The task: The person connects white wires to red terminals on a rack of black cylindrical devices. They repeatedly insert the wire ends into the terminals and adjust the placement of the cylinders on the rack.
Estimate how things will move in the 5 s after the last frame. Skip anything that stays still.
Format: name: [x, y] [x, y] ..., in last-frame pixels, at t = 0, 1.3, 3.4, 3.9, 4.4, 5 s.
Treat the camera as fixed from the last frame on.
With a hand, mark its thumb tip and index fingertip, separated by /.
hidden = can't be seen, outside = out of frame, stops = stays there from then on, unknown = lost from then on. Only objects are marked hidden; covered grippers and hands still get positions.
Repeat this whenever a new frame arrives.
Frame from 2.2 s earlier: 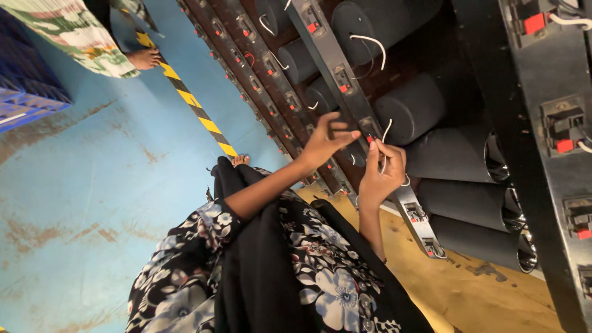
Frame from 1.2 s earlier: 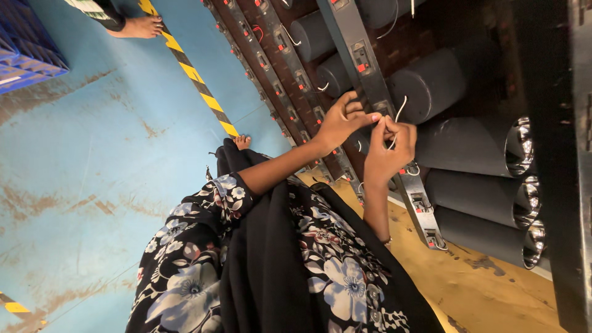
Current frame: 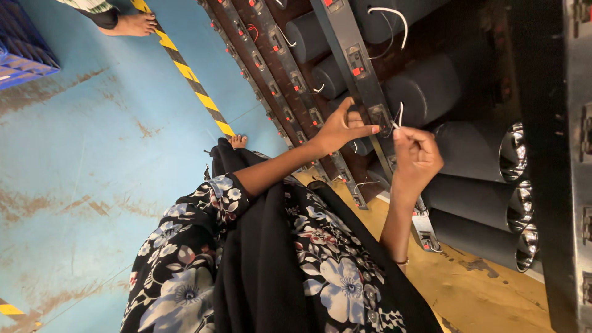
white wire: [400, 117] [402, 129] hidden [383, 58] [390, 76] [387, 71]
left hand: [373, 130]/[350, 97] [373, 129]/[352, 120] [373, 58]/[386, 51] [358, 56]/[366, 62] [343, 71]/[338, 67] [351, 70]/[354, 50]
right hand: [397, 133]/[401, 132] [383, 133]/[387, 139] unknown

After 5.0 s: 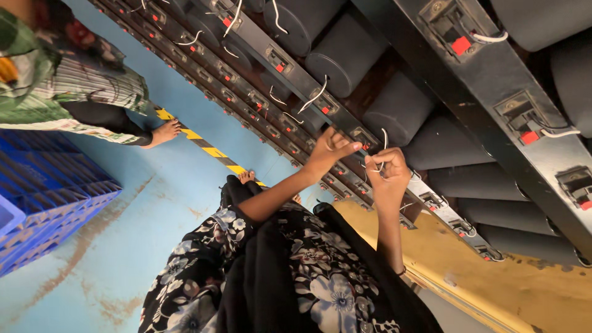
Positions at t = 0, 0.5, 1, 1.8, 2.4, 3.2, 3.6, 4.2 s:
black cylindrical device: [400, 111] [400, 111] [400, 111] [400, 111] [400, 111] [400, 111] [400, 111] [417, 109]
left hand: [355, 148]/[351, 129] [352, 144]/[349, 126] [351, 145]/[350, 124] [358, 151]/[348, 119] [358, 150]/[346, 120] [359, 150]/[348, 125] [392, 112]/[379, 108] [442, 97]/[423, 25]
right hand: [367, 159]/[375, 161] [361, 155]/[368, 156] [361, 151]/[367, 154] [380, 152]/[382, 154] [374, 153]/[375, 152] [366, 148]/[369, 150] [369, 154]/[370, 150] [368, 172]/[370, 164]

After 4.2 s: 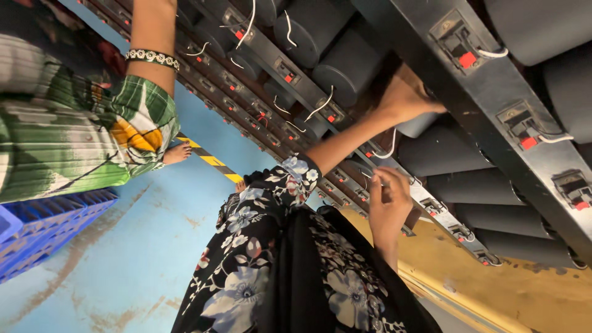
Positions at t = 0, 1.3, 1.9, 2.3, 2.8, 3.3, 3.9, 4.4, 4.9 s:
white wire: [323, 105] [341, 114] [341, 119] [342, 111] [342, 111] [341, 112] [344, 113] [339, 108] [340, 107]
left hand: [442, 107]/[424, 40] [327, 121]/[334, 120] [319, 123]/[330, 120] [321, 119]/[312, 108] [328, 124]/[314, 102] [324, 123]/[312, 100] [320, 117]/[310, 95] [321, 116]/[308, 103] [318, 118]/[310, 96]
right hand: [375, 177]/[377, 170] [337, 133]/[341, 124] [335, 128]/[337, 125] [329, 127]/[334, 128] [331, 124]/[336, 129] [329, 125]/[336, 126] [344, 120]/[347, 114] [320, 122]/[325, 119] [322, 120]/[325, 117]

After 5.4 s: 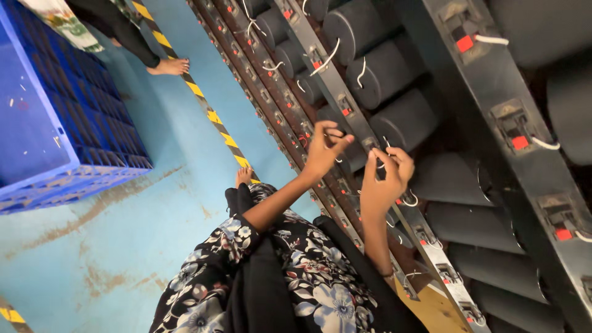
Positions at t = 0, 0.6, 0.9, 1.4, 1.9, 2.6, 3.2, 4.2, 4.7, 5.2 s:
white wire: [362, 72] [351, 80] [368, 94] [360, 110] [358, 108] [356, 102] [356, 102] [354, 96] stops
left hand: [348, 138]/[335, 124] [334, 89]/[336, 76] [334, 120]/[333, 123] [339, 117]/[328, 111] [340, 118]/[330, 113] [334, 110]/[332, 108] [335, 104]/[330, 106] [335, 105]/[323, 99] [334, 103]/[322, 96] [330, 105]/[326, 109]
right hand: [372, 152]/[376, 148] [354, 76]/[357, 66] [362, 94]/[368, 91] [343, 119]/[350, 118] [343, 116]/[349, 115] [362, 109]/[380, 105] [364, 114]/[378, 111] [336, 97]/[340, 98] [334, 94]/[339, 98] [333, 92]/[336, 91]

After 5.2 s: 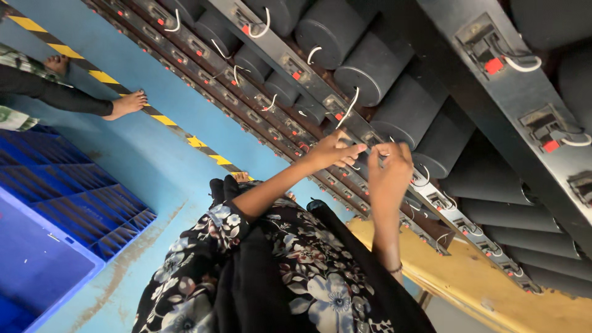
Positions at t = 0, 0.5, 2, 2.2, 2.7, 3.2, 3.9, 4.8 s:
left hand: [361, 148]/[346, 139] [332, 126]/[335, 128] [324, 118]/[331, 119] [330, 120]/[319, 108] [334, 118]/[318, 98] [332, 118]/[319, 92] [329, 113]/[316, 91] [327, 114]/[314, 99]
right hand: [374, 149]/[378, 148] [344, 121]/[341, 106] [339, 121]/[343, 122] [342, 121]/[347, 120] [342, 121]/[350, 122] [341, 120]/[347, 121] [352, 109]/[355, 107] [330, 110]/[336, 114]

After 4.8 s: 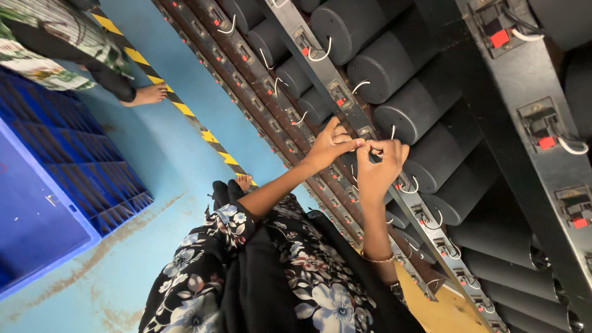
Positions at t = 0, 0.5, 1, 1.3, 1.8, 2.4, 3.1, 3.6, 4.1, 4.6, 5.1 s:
white wire: [360, 86] [356, 89] [363, 91] [352, 92] [359, 102] [364, 100] stops
left hand: [358, 143]/[348, 126] [326, 113]/[318, 103] [313, 107]/[317, 104] [317, 107]/[321, 108] [340, 95]/[350, 90] [329, 96]/[323, 88] [331, 98]/[319, 94] [331, 100]/[323, 91] [336, 110]/[323, 96] stops
right hand: [366, 142]/[372, 147] [364, 92]/[361, 86] [367, 88]/[370, 84] [363, 92]/[365, 87] [341, 105]/[345, 101] [336, 99]/[336, 103] [335, 96]/[336, 99] [334, 96]/[339, 94] [365, 97]/[377, 97] [339, 102]/[340, 105] [339, 99]/[339, 104]

